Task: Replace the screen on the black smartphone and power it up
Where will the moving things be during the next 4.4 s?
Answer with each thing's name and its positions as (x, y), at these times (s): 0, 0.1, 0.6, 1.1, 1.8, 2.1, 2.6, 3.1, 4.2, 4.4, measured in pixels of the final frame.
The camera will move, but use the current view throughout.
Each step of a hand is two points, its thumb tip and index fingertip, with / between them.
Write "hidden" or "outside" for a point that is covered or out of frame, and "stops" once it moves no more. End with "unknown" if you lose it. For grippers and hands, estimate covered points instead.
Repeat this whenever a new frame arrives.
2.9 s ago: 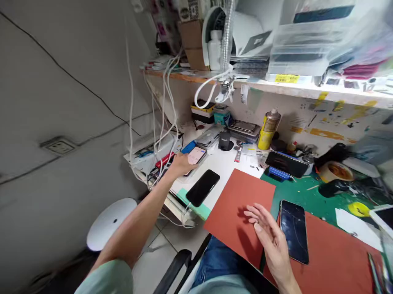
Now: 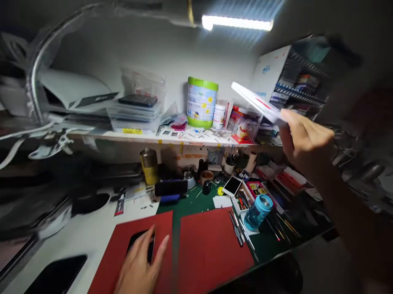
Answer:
black smartphone with cracked screen: (139, 243) (138, 264) stops
white hinged box with red print: (258, 103) (235, 164) (190, 287) (208, 261) (198, 261) (200, 245) (201, 245) (200, 244) (204, 255) (207, 252)
black replacement phone screen: hidden hidden hidden hidden (198, 264) (198, 264) (199, 259) (197, 256) (227, 285) outside
left hand: (167, 239)/(157, 230) (168, 239)/(180, 226) (196, 266)/(201, 252) (202, 293)/(208, 249) (195, 263)/(201, 239) (191, 221)/(199, 208) (187, 272)/(192, 243) (188, 225)/(189, 226) (182, 251)/(190, 254) (183, 273)/(188, 279)
right hand: (278, 132)/(275, 113) (260, 198)/(253, 186) outside/(211, 247) (219, 274)/(209, 244) (223, 247)/(213, 233) (221, 271)/(214, 260) (219, 256)/(219, 258) (214, 241)/(214, 240) outside outside

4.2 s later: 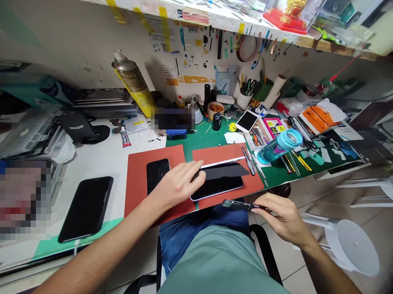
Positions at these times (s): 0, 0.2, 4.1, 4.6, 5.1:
black replacement phone screen: (244, 206) (251, 214) (263, 187) (206, 203) (166, 187)
left hand: (195, 176)/(204, 178) (199, 190)/(204, 194) unknown
right hand: (257, 208)/(253, 211) (262, 215)/(259, 219) (267, 184)/(257, 178) (226, 174)/(222, 171) (171, 193)/(176, 192)

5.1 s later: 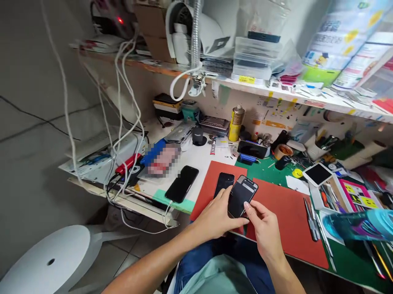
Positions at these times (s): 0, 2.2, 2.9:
black replacement phone screen: (241, 197) hidden (214, 121)
right hand: (244, 204)/(241, 205) (246, 213)/(244, 229) (230, 222)/(236, 212)

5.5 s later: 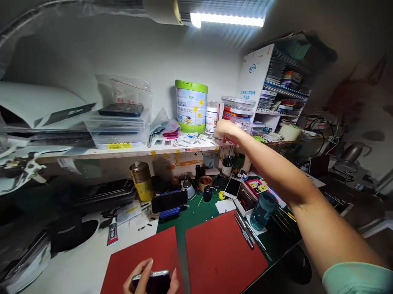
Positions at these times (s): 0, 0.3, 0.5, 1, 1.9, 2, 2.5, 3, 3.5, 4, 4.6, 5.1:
black smartphone with cracked screen: hidden (157, 286) (149, 293) (153, 287) (160, 282) (161, 283) outside outside (151, 293) (156, 289) (160, 287) (163, 288)
thin metal pry blade: hidden hidden hidden (166, 277) (177, 272) (178, 272) (171, 287) (166, 288) (167, 286) (168, 284) (170, 281) (177, 279)

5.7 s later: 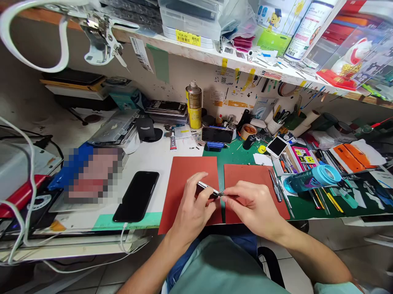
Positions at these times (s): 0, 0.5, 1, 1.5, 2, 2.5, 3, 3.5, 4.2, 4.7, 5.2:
black smartphone with cracked screen: (208, 191) (202, 188) (204, 191) (205, 191) (205, 190) (205, 188) (200, 212) (198, 193) (212, 202) (216, 203) (215, 201)
thin metal pry blade: (222, 194) (217, 195) (219, 197) (213, 199) (213, 199) (216, 198) (216, 209) (218, 206) (222, 201) (226, 206) (227, 207)
left hand: (212, 194)/(214, 191) (208, 193)/(207, 188) (200, 195)/(203, 187) (197, 193)/(204, 186) (200, 193)/(204, 187) (209, 193)/(207, 187) (199, 194)/(194, 181) (207, 193)/(192, 175) (215, 208)/(216, 198) (218, 207)/(220, 199) (216, 204)/(215, 194)
right hand: (226, 196)/(219, 198) (221, 198)/(213, 196) (221, 199)/(214, 199) (216, 201)/(208, 199) (215, 199)/(208, 200) (214, 200)/(209, 202) (215, 206)/(216, 209) (204, 206)/(194, 197) (227, 204)/(221, 204) (230, 207)/(223, 210) (233, 213)/(226, 209)

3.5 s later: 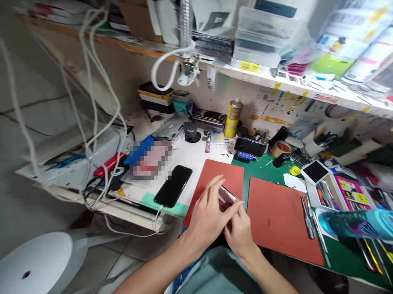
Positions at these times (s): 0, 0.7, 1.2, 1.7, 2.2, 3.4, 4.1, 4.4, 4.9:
black smartphone with cracked screen: (228, 197) (239, 210) (243, 212) (242, 210) (240, 207) (235, 197) (235, 197) (233, 197) (232, 199)
thin metal pry blade: (245, 216) (252, 212) (254, 218) (255, 220) (254, 218) (244, 211) (243, 211) stops
left hand: (235, 200)/(225, 179) (240, 217)/(246, 207) (243, 217)/(248, 209) (242, 214)/(245, 203) (240, 213)/(246, 203) (232, 204)/(243, 193) (229, 204)/(243, 194) (233, 206)/(241, 195) (233, 204)/(240, 195)
right hand: (229, 212)/(222, 199) (256, 217)/(250, 214) (259, 221)/(251, 222) (261, 229)/(254, 221) (261, 229)/(255, 220) (249, 223)/(244, 212) (249, 219)/(241, 213) (247, 219)/(240, 212) (246, 222)/(240, 213)

